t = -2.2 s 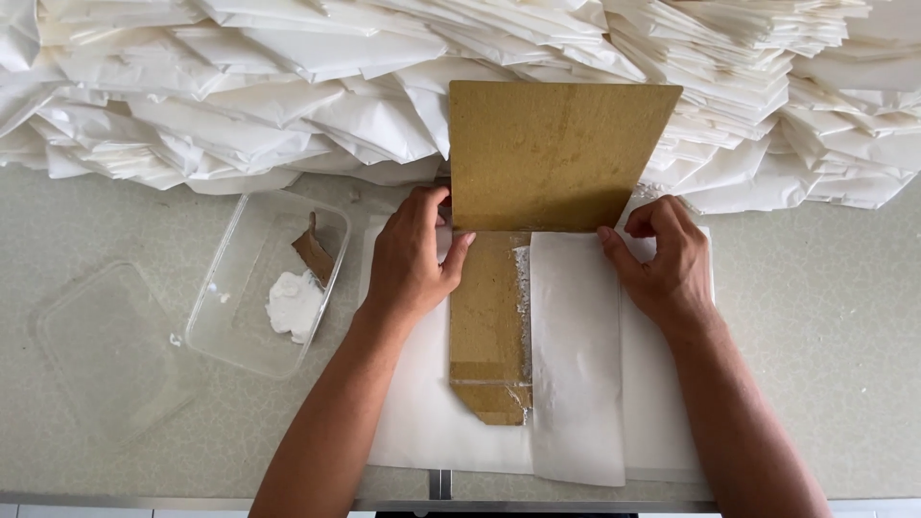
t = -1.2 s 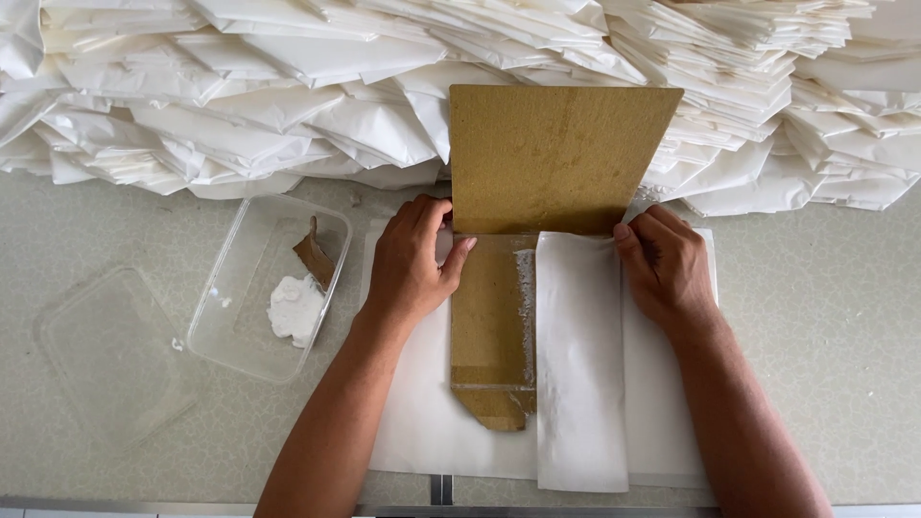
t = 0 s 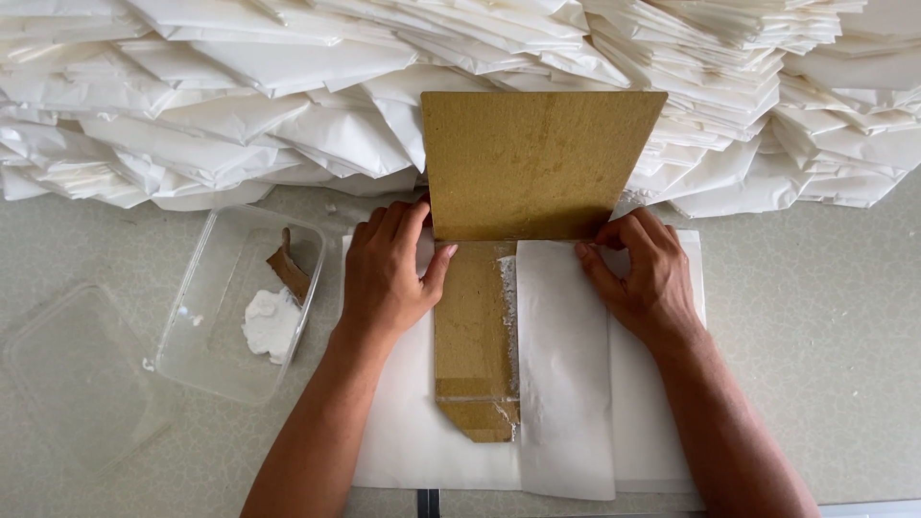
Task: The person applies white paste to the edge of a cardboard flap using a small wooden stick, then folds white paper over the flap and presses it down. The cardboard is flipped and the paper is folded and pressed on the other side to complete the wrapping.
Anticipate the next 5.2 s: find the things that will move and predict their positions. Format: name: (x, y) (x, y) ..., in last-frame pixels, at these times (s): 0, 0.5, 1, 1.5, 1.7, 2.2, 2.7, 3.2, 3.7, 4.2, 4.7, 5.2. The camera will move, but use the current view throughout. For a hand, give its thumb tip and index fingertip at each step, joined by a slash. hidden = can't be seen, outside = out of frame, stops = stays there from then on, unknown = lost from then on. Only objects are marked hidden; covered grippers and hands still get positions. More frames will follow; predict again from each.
left hand: (450, 246)/(428, 205) (435, 270)/(408, 220) (414, 273)/(390, 227) (393, 288)/(379, 271) (384, 275)/(369, 270) (386, 270)/(369, 279) (464, 261)/(445, 295) (388, 265)/(379, 293) (382, 277)/(373, 300) (488, 278)/(471, 299) (520, 266)/(501, 287) (521, 268)/(501, 289)
right hand: (580, 246)/(603, 245) (570, 248)/(590, 237) (561, 256)/(597, 232) (560, 258)/(597, 233) (560, 258)/(598, 233) (561, 258)/(596, 234) (564, 259)/(598, 235) (563, 258)/(597, 234) (565, 255)/(600, 233) (557, 260)/(594, 237) stops

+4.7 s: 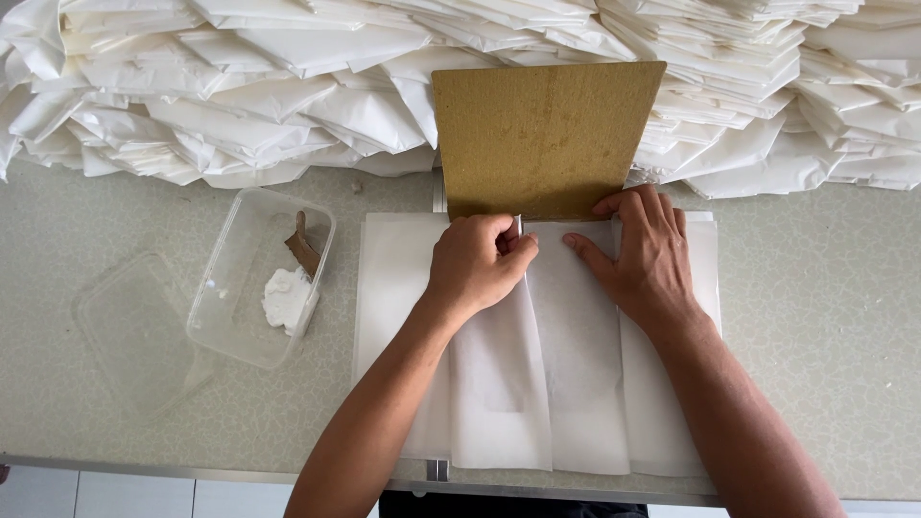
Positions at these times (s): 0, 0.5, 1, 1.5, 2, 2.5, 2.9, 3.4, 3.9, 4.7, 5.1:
left hand: (530, 243)/(511, 262) (531, 245)/(512, 264) (510, 247)/(494, 268) (528, 251)/(512, 267) (430, 246)/(417, 274) (387, 248)/(377, 270) (509, 250)/(490, 269) (531, 252)/(517, 268) (538, 243)/(526, 261) (517, 507)/(543, 372) (513, 457)/(523, 434)

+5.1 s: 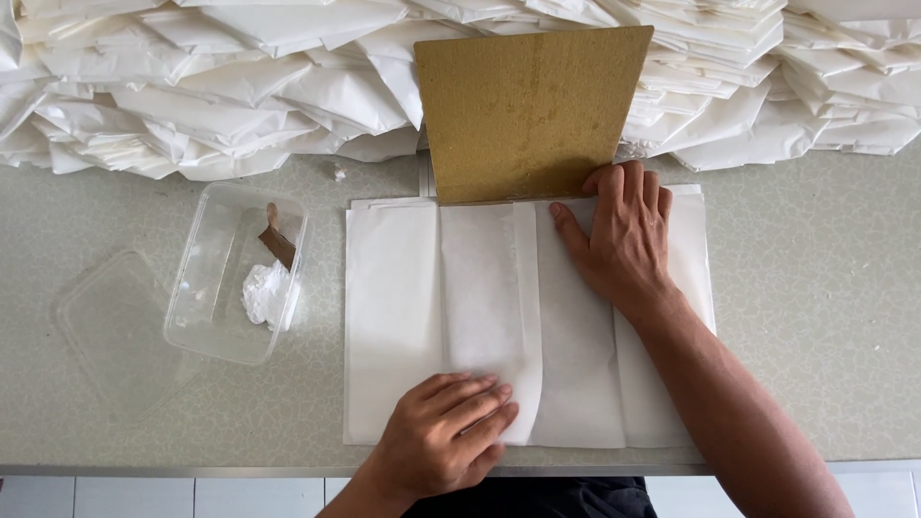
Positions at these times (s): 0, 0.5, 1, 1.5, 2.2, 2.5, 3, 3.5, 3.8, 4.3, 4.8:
left hand: (504, 433)/(513, 409) (509, 456)/(511, 427) (507, 454)/(510, 435) (523, 434)/(530, 425) (545, 444)/(531, 406) (516, 326)/(518, 281) (529, 294)/(528, 248) (544, 398)/(543, 379) (526, 338)/(534, 293) (549, 407)/(541, 301) (547, 438)/(549, 290)

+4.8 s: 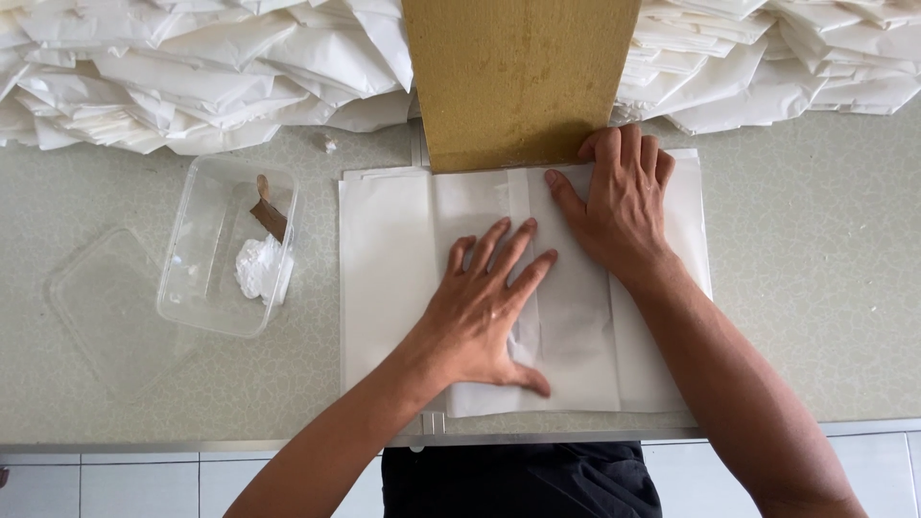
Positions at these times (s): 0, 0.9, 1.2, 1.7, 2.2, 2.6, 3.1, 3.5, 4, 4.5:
brown hinged cardboard template: (520, 83) (520, 83) (520, 83) (522, 79) (522, 220) (522, 218) (520, 229) (556, 212) (481, 258) (544, 280)
white paper sheet: (525, 292) (525, 292) (525, 292) (525, 292) (525, 292) (531, 360) (541, 397) (646, 364) (721, 262) (573, 119)
left hand: (551, 403)/(551, 256) (561, 267)/(537, 192) (559, 259)/(541, 187) (451, 180)/(399, 122) (412, 166)/(430, 163) (470, 193)/(432, 135) (393, 165)/(391, 121) (425, 187)/(424, 175) (445, 202)/(440, 185) (408, 180)/(448, 200)
right hand: (545, 179)/(590, 158) (550, 174)/(592, 159) (549, 176)/(592, 158) (586, 160)/(616, 108) (602, 151)/(604, 154) (586, 159)/(601, 142) (583, 198)/(602, 123) (661, 119)/(653, 119) (498, 124)/(536, 177) (429, 375)/(463, 339)

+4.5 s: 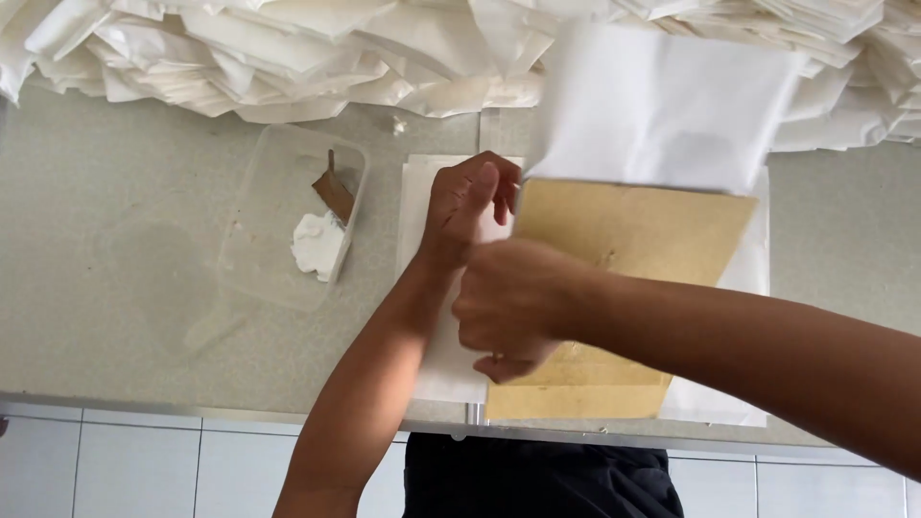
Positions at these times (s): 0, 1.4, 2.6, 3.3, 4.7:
brown hinged cardboard template: (612, 281) (582, 315) (576, 309) (567, 316) (567, 316)
white paper sheet: (655, 122) (585, 152) (583, 156) (585, 165) (596, 168)
left hand: (492, 167)/(524, 191) (529, 205)/(523, 202) (532, 181)/(494, 130) (579, 204)/(572, 138) (582, 146)/(578, 152)
right hand: (485, 364)/(520, 332) (643, 161)/(658, 140) (634, 178)/(656, 158) (620, 186)/(625, 156) (617, 188)/(625, 158)

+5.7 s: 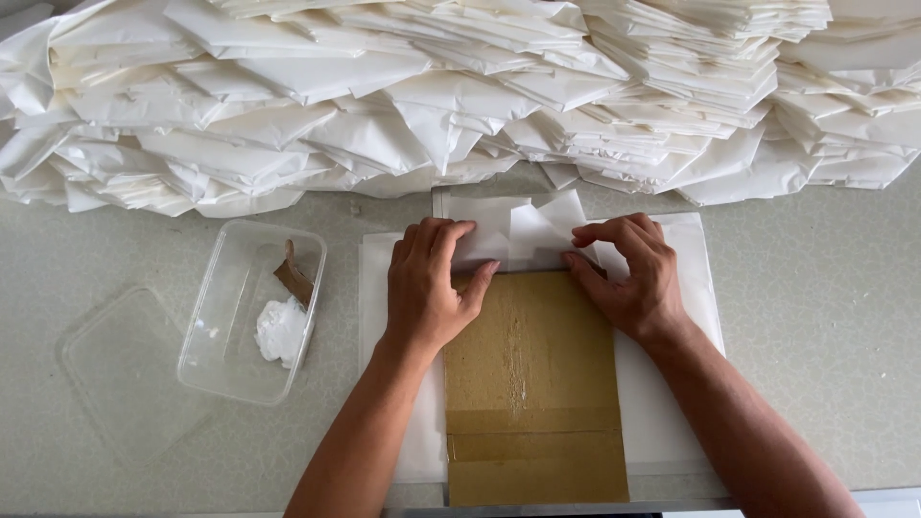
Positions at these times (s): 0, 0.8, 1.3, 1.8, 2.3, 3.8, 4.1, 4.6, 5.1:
white paper sheet: (525, 235) (525, 235) (520, 237) (511, 235) (511, 233) (520, 227) (521, 223) (493, 216) (483, 220)
left hand: (492, 266)/(471, 228) (488, 270)/(489, 249) (492, 265)/(487, 252) unknown
right hand: (570, 254)/(576, 234) (565, 260)/(576, 238) (562, 262)/(568, 248) (556, 258)/(568, 240) (560, 257)/(569, 238) (558, 257)/(569, 232) (557, 252)/(578, 208) (524, 206)/(508, 177) (530, 212)/(507, 207)

